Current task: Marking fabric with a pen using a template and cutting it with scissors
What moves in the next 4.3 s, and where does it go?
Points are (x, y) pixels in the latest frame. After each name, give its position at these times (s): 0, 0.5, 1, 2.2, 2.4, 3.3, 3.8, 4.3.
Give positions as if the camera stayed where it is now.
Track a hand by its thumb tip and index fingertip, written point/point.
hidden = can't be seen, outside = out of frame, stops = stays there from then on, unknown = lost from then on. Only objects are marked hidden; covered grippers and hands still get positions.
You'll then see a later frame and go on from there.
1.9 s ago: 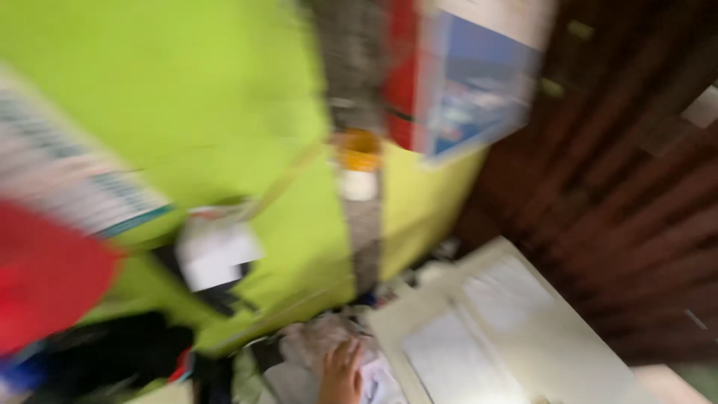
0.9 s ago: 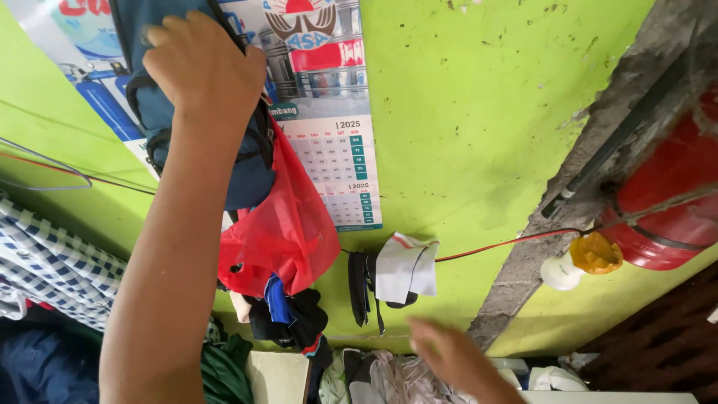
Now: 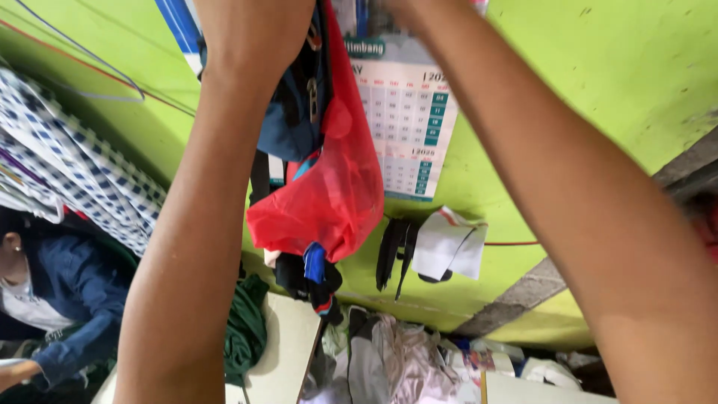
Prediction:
blue ballpoint pen: hidden (543, 280) outside outside outside outside outside outside
blue zippered sling bag: (286, 79) (313, 168) hidden hidden hidden hidden hidden hidden
left hand: (293, 3)/(283, 27) (424, 294)/(443, 275) outside outside outside outside outside outside

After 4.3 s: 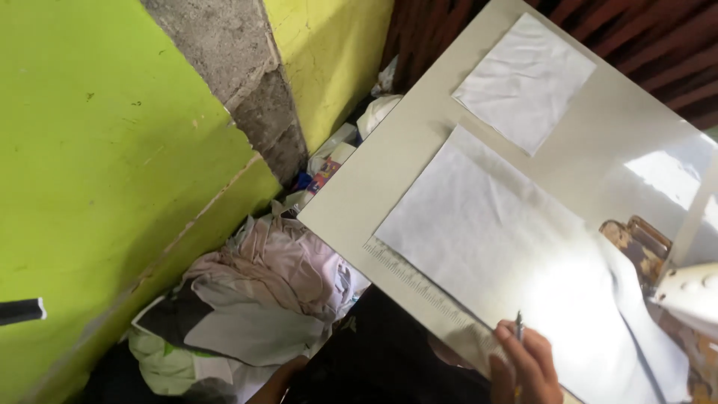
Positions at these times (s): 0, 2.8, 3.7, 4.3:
blue ballpoint pen: (518, 348) hidden (393, 385) (445, 362)
spiral-bound Mercury Drug calendar: (323, 174) (304, 128) (477, 264) (460, 264)
left hand: (309, 356)/(310, 341) (257, 155)/(263, 136) (450, 271)/(469, 220) (485, 298)/(485, 253)
right hand: (499, 356)/(500, 329) (423, 394)/(429, 357) (383, 374)/(387, 342) (431, 346)/(421, 333)

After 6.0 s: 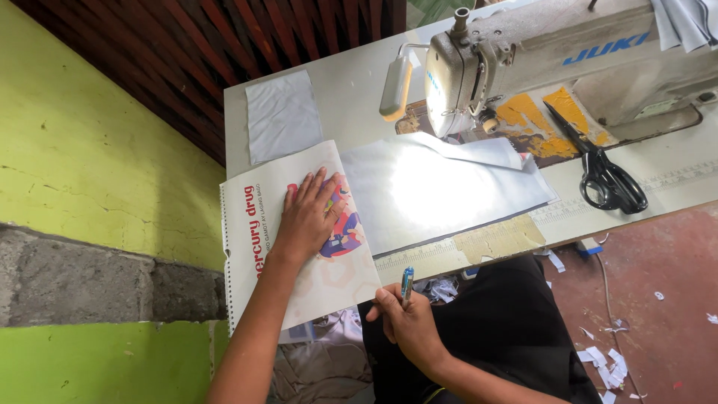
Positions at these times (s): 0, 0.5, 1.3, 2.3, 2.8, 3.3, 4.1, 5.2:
blue ballpoint pen: (406, 288) (407, 290) (411, 286) (415, 285) (416, 279) (414, 280) (387, 153) (375, 158)
left hand: (343, 202)/(338, 176) (347, 203)/(341, 175) (345, 205)/(340, 176) (348, 203)/(342, 174) (347, 201)/(342, 174) (350, 202)/(344, 175) (359, 205)/(347, 176) (371, 229)/(349, 172)
right hand: (380, 290)/(377, 309) (378, 294)/(376, 310) (379, 293)/(377, 311) (383, 292)/(380, 308) (384, 286)/(380, 303) (384, 290)/(379, 307) (366, 156)/(367, 155) (359, 159)/(361, 154)

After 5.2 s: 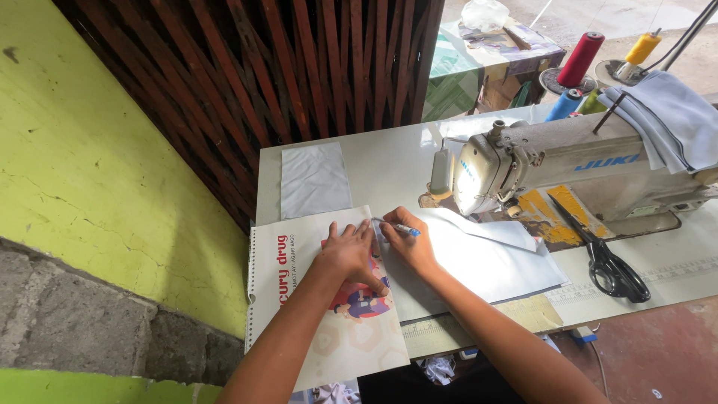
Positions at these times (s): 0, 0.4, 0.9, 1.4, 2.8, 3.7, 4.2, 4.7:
blue ballpoint pen: (397, 227) (398, 236) (419, 294) (448, 332) (399, 230) (528, 350) (497, 315) (489, 310)
spiral-bound Mercury Drug calendar: (323, 297) (325, 297) (324, 298) (323, 293) (325, 297) (322, 292) (319, 301) (304, 301)
left hand: (392, 294)/(371, 236) (393, 295)/(371, 239) (391, 296)/(370, 238) (392, 295)/(371, 237) (392, 294)/(371, 238) (384, 293)/(370, 231) (401, 315)/(370, 283) (345, 302)/(344, 294)
right hand: (383, 226)/(384, 221) (384, 235)/(385, 230) (400, 294)/(406, 292) (420, 334)/(425, 331) (387, 231)/(385, 226) (503, 341)/(486, 347) (494, 315)/(483, 304) (491, 310)/(479, 301)

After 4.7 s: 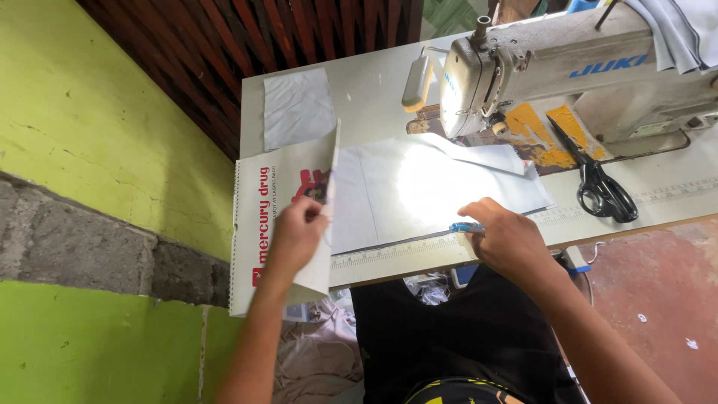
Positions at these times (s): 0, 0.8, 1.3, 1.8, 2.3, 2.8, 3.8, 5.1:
blue ballpoint pen: (471, 228) (396, 206) (353, 218) (382, 214) (326, 196) (316, 198) (416, 202) (510, 206)
spiral-bound Mercury Drug calendar: (286, 221) (121, 226) (126, 211) (164, 208) (111, 227) (93, 236) (193, 307) (264, 348)
large folded pale fabric: (426, 191) (401, 199) (362, 212) (359, 213) (353, 207) (347, 206) (339, 207) (335, 209)
left hand: (327, 222)/(327, 215) (44, 223)/(50, 213) (56, 207)/(70, 200) (98, 200)/(108, 199) (18, 225)/(30, 223) (4, 238)/(17, 235) (155, 354)/(151, 347) (376, 206)/(350, 180)
right hand: (472, 228)/(462, 220) (385, 209)/(370, 205) (338, 224)/(324, 202) (356, 231)/(351, 200) (303, 219)/(302, 188) (293, 221)/(292, 190) (434, 215)/(420, 202) (592, 207)/(606, 188)

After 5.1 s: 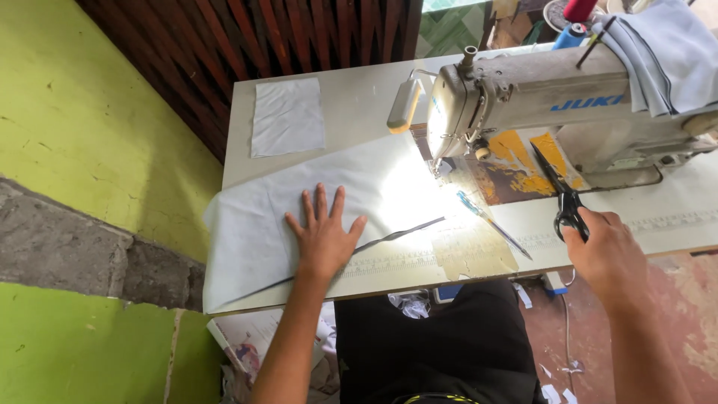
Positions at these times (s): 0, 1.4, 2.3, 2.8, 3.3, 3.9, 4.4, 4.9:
large folded pale fabric: (323, 215) (342, 224) stops
black tailor scissors: (564, 196) (386, 340) hidden hidden (360, 319) (351, 307) (336, 291) (329, 280)
left hand: (364, 216)/(340, 187) (307, 261)/(281, 237) unknown
right hand: (572, 230)/(586, 212) (415, 373)/(413, 384) unknown

